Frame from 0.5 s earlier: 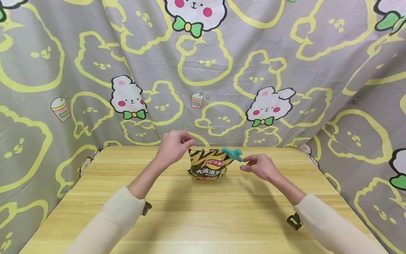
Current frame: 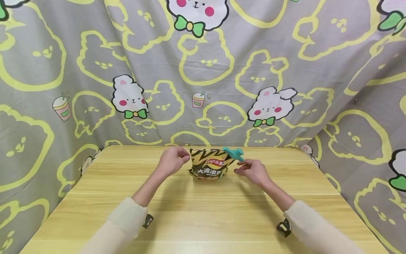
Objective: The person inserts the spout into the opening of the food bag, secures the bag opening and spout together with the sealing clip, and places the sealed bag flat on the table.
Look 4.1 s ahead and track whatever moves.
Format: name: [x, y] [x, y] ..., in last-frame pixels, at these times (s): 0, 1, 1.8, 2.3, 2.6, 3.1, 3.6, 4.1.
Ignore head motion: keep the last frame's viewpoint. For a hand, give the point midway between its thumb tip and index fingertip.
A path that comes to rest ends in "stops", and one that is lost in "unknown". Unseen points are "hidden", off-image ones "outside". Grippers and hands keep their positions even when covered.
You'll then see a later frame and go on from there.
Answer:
black and yellow chip bag with teal spout clip: [211, 164] [211, 163] [210, 163] [210, 159] [212, 158] [215, 156] [214, 160] [213, 167]
left hand: [190, 158] [195, 173] [195, 171] [196, 170] [197, 169] [200, 163] [199, 165] [198, 168]
right hand: [237, 169] [227, 169] [227, 168] [227, 166] [228, 168] [232, 169] [231, 170] [231, 176]

